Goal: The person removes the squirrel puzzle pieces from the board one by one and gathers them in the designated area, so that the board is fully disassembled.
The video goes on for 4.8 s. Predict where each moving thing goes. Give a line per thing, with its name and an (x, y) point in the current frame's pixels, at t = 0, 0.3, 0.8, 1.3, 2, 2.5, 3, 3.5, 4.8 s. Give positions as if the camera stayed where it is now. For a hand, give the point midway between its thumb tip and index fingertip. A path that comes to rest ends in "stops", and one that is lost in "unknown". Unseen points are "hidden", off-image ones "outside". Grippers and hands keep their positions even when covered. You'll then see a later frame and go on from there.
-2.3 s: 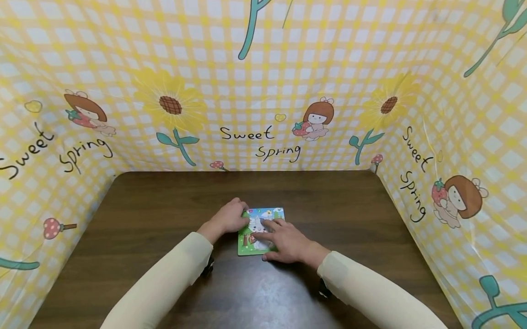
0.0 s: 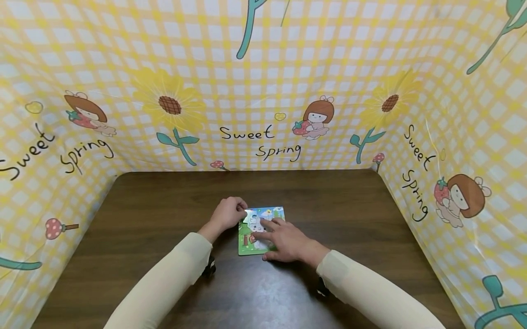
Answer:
green and blue corner puzzle piece with treetop: (249, 217) (248, 215) (231, 215) (195, 213) (178, 216) stops
left hand: (238, 210) (237, 209) (219, 206) (185, 205) (167, 210) (168, 213) (185, 205) (237, 208) (247, 212)

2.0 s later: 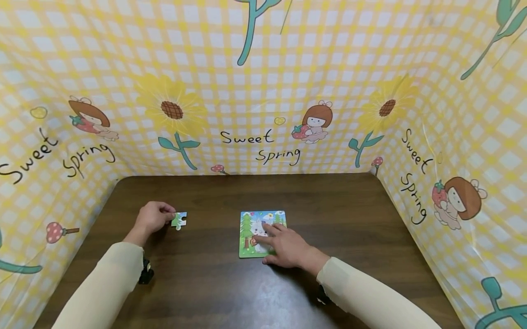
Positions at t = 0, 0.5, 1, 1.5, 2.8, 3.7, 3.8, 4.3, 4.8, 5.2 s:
left hand: (168, 213) (169, 216) (186, 208) (238, 211) (247, 215) (251, 215) stops
right hand: (250, 246) (249, 247) (252, 246) (265, 243) unknown

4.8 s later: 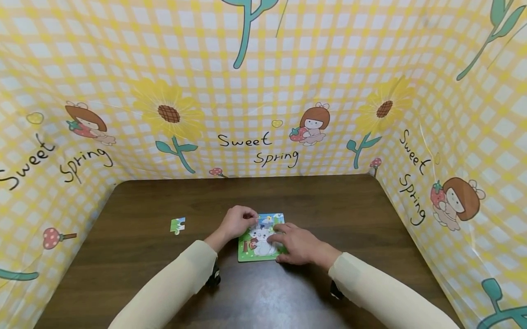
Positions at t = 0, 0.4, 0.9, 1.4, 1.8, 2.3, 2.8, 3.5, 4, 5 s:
blue sky edge puzzle piece: (263, 222) (263, 222) (263, 221) (264, 221) (264, 215) (230, 213) (202, 219) (201, 222) stops
left hand: (249, 219) (250, 218) (249, 217) (249, 218) (251, 211) (218, 207) (190, 213) (190, 217) (189, 217) (258, 215)

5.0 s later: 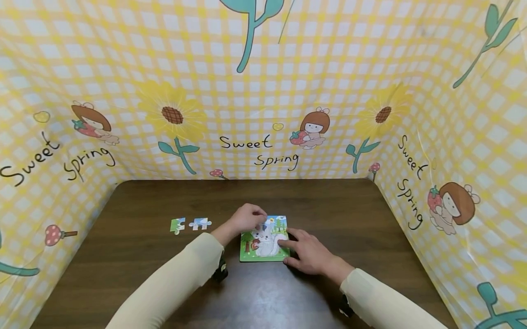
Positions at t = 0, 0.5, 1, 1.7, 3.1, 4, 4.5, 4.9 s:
corner puzzle piece with small green trees: (278, 225) (278, 225) (278, 224) (279, 223) (229, 217) (225, 221) stops
left hand: (258, 216) (264, 219) (265, 219) (266, 218) (219, 210) (215, 215) (218, 214) (232, 231)

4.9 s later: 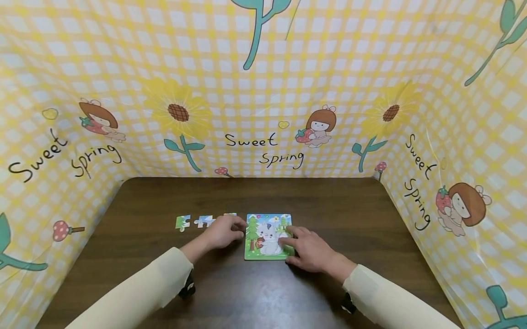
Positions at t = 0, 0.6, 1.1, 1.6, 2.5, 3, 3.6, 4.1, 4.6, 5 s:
green, white and brown edge puzzle piece: (255, 237) (255, 237) (255, 237) (255, 237) (255, 237) (255, 237) (257, 235) (257, 231) (228, 231) (194, 239)
left hand: (237, 229) (243, 230) (245, 229) (247, 226) (248, 228) (247, 228) (246, 229) (245, 224) (215, 222) (184, 232)
right hand: (273, 248) (262, 254) (261, 255) (261, 255) (261, 255) (261, 255) (258, 256) stops

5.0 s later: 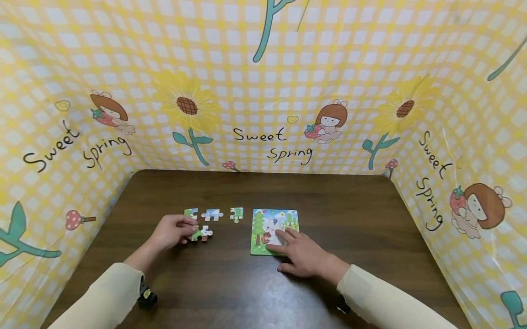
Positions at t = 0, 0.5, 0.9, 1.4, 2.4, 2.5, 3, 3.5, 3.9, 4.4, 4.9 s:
green, white and brown edge puzzle piece: (201, 233) (190, 235) stops
left hand: (191, 226) (179, 230) (178, 231) (179, 231) (244, 219) (252, 220) (262, 226) (264, 226) (264, 225) (266, 225) (267, 221)

